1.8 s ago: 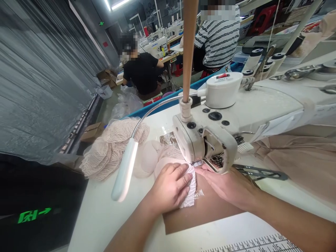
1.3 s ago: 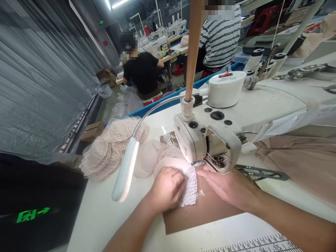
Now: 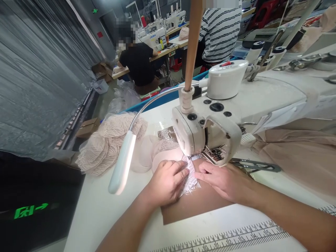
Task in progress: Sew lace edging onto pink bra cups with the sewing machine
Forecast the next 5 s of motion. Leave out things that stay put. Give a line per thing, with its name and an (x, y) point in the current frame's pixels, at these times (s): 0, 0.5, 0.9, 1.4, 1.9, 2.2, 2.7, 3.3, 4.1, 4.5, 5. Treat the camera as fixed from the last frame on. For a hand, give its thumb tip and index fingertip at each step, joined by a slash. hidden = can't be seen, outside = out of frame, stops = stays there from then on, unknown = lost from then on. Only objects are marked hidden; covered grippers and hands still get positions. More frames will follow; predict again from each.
pink bra cup with lace: (174, 170) (174, 169) (174, 169) (174, 168) (176, 168) (174, 167) (169, 164) (173, 169) (183, 180) (181, 177) (179, 173)
left hand: (184, 180)/(190, 171) (186, 186)/(194, 180) (188, 187)/(195, 181) (187, 184)/(195, 174) (183, 178)/(191, 166) (183, 175)/(191, 166) (185, 170)/(190, 162) (183, 176)/(181, 161) (193, 178)/(194, 166) (193, 179)/(194, 166) (191, 177)/(189, 167)
right hand: (211, 176)/(194, 176) (212, 182)/(199, 185) (210, 182)/(201, 187) (208, 184)/(203, 189) (209, 182)/(205, 187) (212, 175)/(196, 175) (209, 164)/(194, 164) (210, 165)/(197, 167) (209, 175)/(197, 175) (207, 172)/(196, 170) (210, 172)/(196, 169)

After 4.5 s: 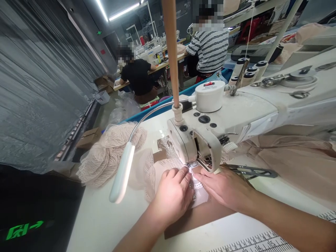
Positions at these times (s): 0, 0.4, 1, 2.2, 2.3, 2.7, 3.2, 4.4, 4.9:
pink bra cup with lace: (181, 185) (178, 181) (177, 181) (164, 169) (177, 195) (187, 216) (184, 215) (199, 230) (207, 237)
black thread snips: (252, 172) (252, 172) (252, 172) (252, 172) (250, 173) (244, 176) hidden (200, 190) (210, 197)
left hand: (192, 188)/(193, 174) (191, 185)/(189, 175) (183, 182)/(189, 175) (171, 177)/(177, 175) (188, 216)/(197, 213) (180, 198)/(177, 174) (181, 188)/(179, 185) (180, 204)/(181, 187) (181, 227)/(177, 222)
right hand: (206, 179)/(195, 178) (209, 179)/(195, 177) (207, 185)/(197, 186) (213, 182)/(207, 183) (234, 179)/(225, 176) (259, 179)/(236, 174) (249, 189)/(233, 180) (194, 192)/(198, 199) (205, 209)/(211, 208)

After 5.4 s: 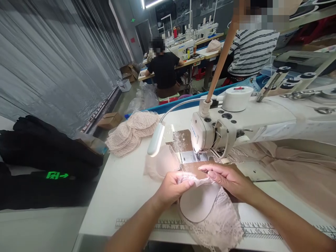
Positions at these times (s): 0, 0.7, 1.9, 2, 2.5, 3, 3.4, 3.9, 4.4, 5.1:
pink bra cup with lace: (207, 209) (205, 213) (239, 221) stops
pink bra cup with lace: (161, 162) (161, 162) (174, 191) (175, 192) (171, 195) (180, 197) (180, 198) (181, 200) (176, 192) (182, 190)
black thread snips: (214, 174) (208, 183) (225, 178) (212, 174) (195, 171) (201, 171) (196, 174) (195, 176) (196, 171) (196, 168)
left hand: (196, 181)/(196, 182) (197, 187)/(195, 192) (179, 166)/(175, 171) (180, 168)/(177, 172) (191, 180)/(189, 175) (191, 177)/(191, 179) (194, 183)/(186, 184) (192, 183)/(187, 185) (179, 176)/(178, 176) (189, 177)/(190, 179)
right hand: (208, 171)/(200, 170) (202, 187)/(195, 185) (215, 179)/(213, 182) (202, 173)/(198, 166) (189, 172)/(194, 181) (198, 173)/(193, 171) (191, 176)/(191, 179) (190, 178)/(186, 172) (189, 174)/(191, 177) (195, 169)/(189, 168)

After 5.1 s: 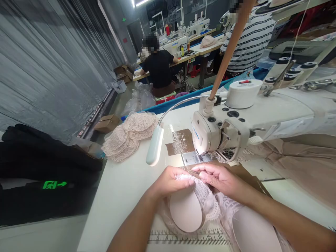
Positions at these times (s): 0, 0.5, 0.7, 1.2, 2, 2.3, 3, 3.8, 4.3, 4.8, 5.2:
pink bra cup with lace: (251, 227) (251, 227) (251, 227) (251, 227) (251, 227) (251, 227) (251, 227) (251, 227) (251, 227) (169, 157) (129, 123)
pink bra cup with lace: (189, 206) (191, 210) (191, 210) (195, 213) (200, 187) (192, 175) (190, 171) (186, 166) (182, 165) (148, 199) (112, 136)
black thread snips: (201, 173) (203, 180) (202, 179) (203, 181) (214, 174) (213, 174) (213, 176) (211, 175) hidden hidden hidden
left hand: (194, 182)/(194, 184) (199, 189)/(186, 191) (199, 187)/(185, 191) (200, 182)/(194, 190) (204, 182)/(203, 168) (194, 174)/(199, 165) (197, 171)/(207, 164) (198, 167)/(200, 166) (193, 167)/(196, 159) (141, 185)/(138, 187) (106, 139)/(107, 135)
right hand: (200, 173)/(193, 172) (196, 182)/(195, 183) (197, 178)/(197, 183) (195, 182)/(196, 178) (219, 174)/(208, 171) (219, 174)/(208, 171) (220, 175)/(207, 170) (218, 175)/(205, 167) unknown

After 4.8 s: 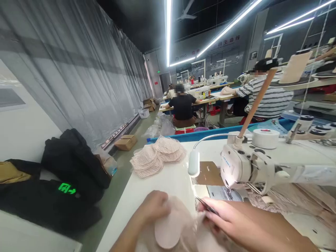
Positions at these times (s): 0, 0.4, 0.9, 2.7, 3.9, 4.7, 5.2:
pink bra cup with lace: (198, 181) (164, 144) (168, 148) stops
pink bra cup with lace: (171, 225) (147, 151) (146, 157) stops
black thread snips: hidden hidden (270, 230) hidden hidden outside outside
pink bra cup with lace overlay: hidden hidden hidden outside (192, 225) (148, 208) (144, 207)
left hand: (165, 206)/(163, 206) (143, 152)/(144, 150) unknown

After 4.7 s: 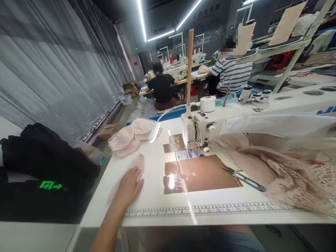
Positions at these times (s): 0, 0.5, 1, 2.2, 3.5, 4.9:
pink bra cup with net-patterned lace: hidden (200, 220) (213, 241) (202, 226) (198, 211) (197, 204)
left hand: (143, 179)/(143, 170) (168, 206)/(172, 202) (193, 250)/(185, 191) (179, 194)/(183, 207) (193, 212)/(193, 196) (195, 188)/(191, 192)

